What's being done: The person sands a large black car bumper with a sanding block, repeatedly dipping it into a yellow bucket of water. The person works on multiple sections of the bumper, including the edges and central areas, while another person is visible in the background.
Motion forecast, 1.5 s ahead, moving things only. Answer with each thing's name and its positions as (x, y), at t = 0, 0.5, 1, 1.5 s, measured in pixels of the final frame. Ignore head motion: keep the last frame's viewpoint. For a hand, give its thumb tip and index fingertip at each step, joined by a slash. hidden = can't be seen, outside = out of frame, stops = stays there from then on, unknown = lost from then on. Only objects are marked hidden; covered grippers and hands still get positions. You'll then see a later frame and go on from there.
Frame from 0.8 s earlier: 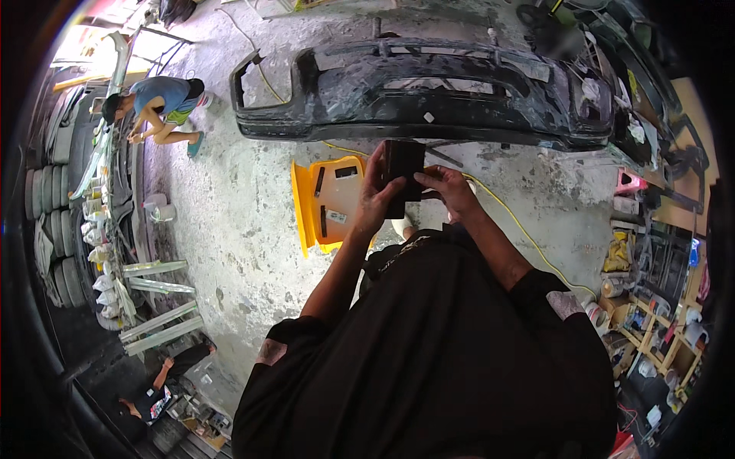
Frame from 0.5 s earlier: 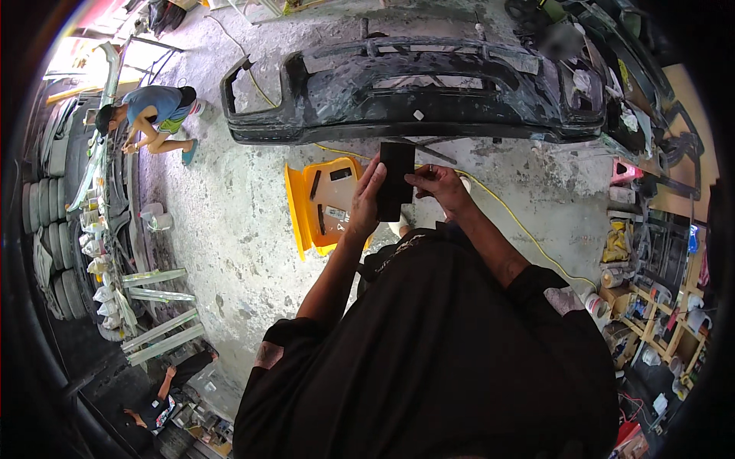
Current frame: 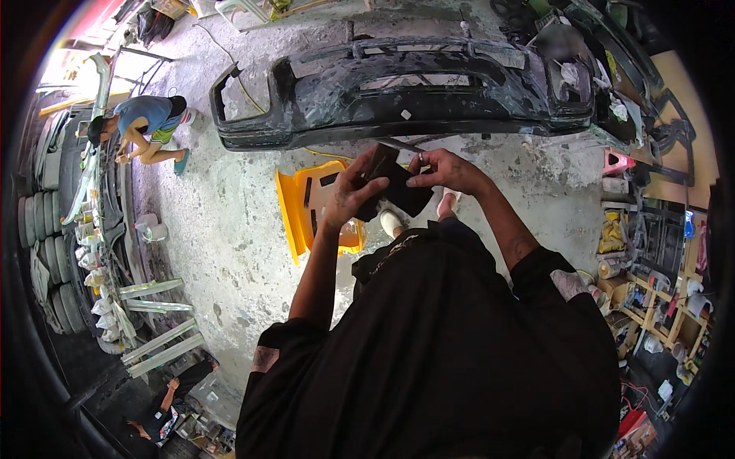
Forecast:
dark sanding block: (376, 181) (378, 186) (384, 195) (384, 195)
left hand: (379, 175)/(379, 148) (377, 181)/(374, 155) (393, 185)/(386, 155) (391, 178)/(386, 151)
right hand: (411, 189)/(412, 180) (417, 195)/(410, 176) (416, 182)/(413, 168) (409, 178)/(405, 155)

